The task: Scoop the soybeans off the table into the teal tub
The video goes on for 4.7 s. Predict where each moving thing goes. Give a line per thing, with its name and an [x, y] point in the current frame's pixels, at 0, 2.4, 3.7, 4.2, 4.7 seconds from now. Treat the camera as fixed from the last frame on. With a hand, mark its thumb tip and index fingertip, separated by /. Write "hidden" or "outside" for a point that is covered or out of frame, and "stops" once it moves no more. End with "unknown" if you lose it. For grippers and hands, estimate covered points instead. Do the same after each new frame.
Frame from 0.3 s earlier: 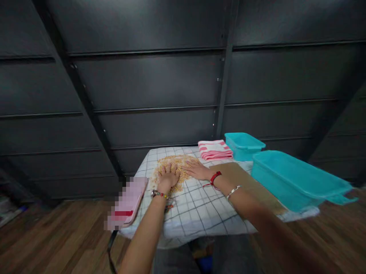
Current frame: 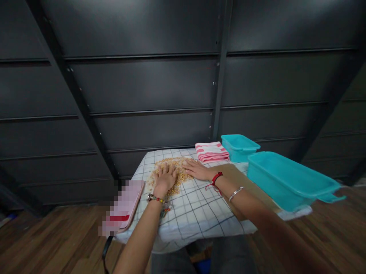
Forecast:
large teal plastic tub: [290, 180] [276, 179] [212, 191] [210, 189] [197, 222]
right hand: [185, 173]/[182, 168] [276, 162]/[261, 158] [204, 170]/[191, 168] [223, 183]/[215, 163] [225, 201]/[207, 178]

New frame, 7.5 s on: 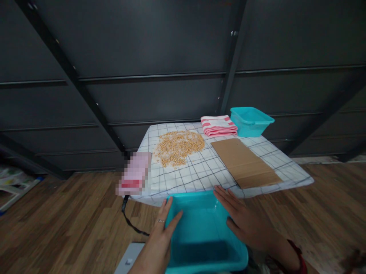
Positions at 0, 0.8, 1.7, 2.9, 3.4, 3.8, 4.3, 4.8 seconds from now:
large teal plastic tub: [205, 231] [205, 234] [199, 233] [196, 234] stops
left hand: [159, 235]/[183, 212] [161, 225]/[180, 202] [177, 199]/[167, 178] [164, 199]/[170, 177] [164, 195]/[170, 177] [161, 197]/[171, 179] [162, 202]/[173, 180] [171, 199]/[174, 181]
right hand: [231, 217]/[212, 192] [234, 218]/[213, 196] [225, 216]/[211, 195] [224, 215]/[206, 196] [210, 202]/[198, 187] [213, 197]/[194, 190] [217, 198]/[193, 188] [218, 202]/[193, 190]

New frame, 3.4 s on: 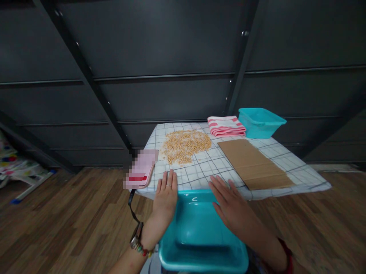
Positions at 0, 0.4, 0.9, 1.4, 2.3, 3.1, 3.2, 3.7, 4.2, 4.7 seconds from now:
left hand: [170, 190]/[176, 173] [167, 192]/[177, 175] [168, 197]/[180, 176] [177, 195]/[181, 177] [178, 194]/[181, 177] [178, 194]/[181, 177] [177, 195]/[180, 177] [172, 194]/[174, 177] stops
right hand: [217, 200]/[205, 184] [220, 195]/[200, 187] [224, 197]/[200, 185] [225, 200]/[199, 187] [225, 198]/[200, 186] [210, 192]/[196, 185] [212, 192]/[196, 185] [212, 192]/[195, 185] [208, 192]/[193, 184] [208, 192]/[195, 180]

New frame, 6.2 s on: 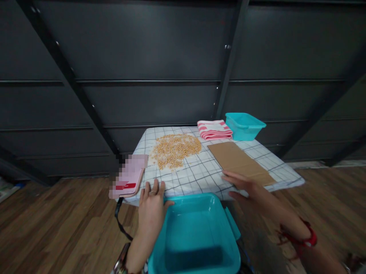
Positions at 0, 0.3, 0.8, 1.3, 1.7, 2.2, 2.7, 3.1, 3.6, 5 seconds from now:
large teal plastic tub: [194, 234] [194, 233] [195, 234] [195, 231] [194, 227] stops
brown cardboard sheet: [239, 164] [239, 164] [239, 164] [238, 165] [240, 165] [250, 146] [231, 138] [208, 134] hidden [212, 154]
right hand: [230, 188]/[222, 176] [212, 196]/[201, 188] [210, 195]/[199, 187] [226, 166]/[229, 159] [227, 169]/[226, 165] [252, 148]/[248, 146] [231, 138]/[227, 132] [209, 130]/[207, 129] unknown

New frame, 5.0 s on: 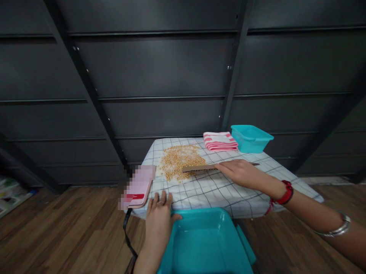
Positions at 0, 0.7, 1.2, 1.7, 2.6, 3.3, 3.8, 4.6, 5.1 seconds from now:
brown cardboard sheet: [220, 167] [204, 156] [206, 160] [223, 161] [226, 173] [226, 169] [227, 181] [227, 174] [227, 185]
right hand: [227, 168]/[214, 167] [207, 159]/[199, 158] [210, 163]/[201, 162] [230, 162]/[219, 161] [238, 174]/[225, 173] [237, 173]/[224, 171] [241, 181]/[227, 180] [239, 180]/[227, 177] [242, 190]/[228, 188]

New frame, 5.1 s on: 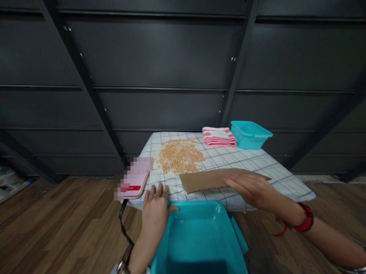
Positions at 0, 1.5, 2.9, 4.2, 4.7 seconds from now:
brown cardboard sheet: [223, 179] [216, 152] [227, 175] [230, 166] [229, 168]
right hand: [238, 183]/[224, 181] [229, 148]/[219, 141] [222, 163]/[222, 159] [244, 173]/[230, 171] [246, 174]/[230, 172]

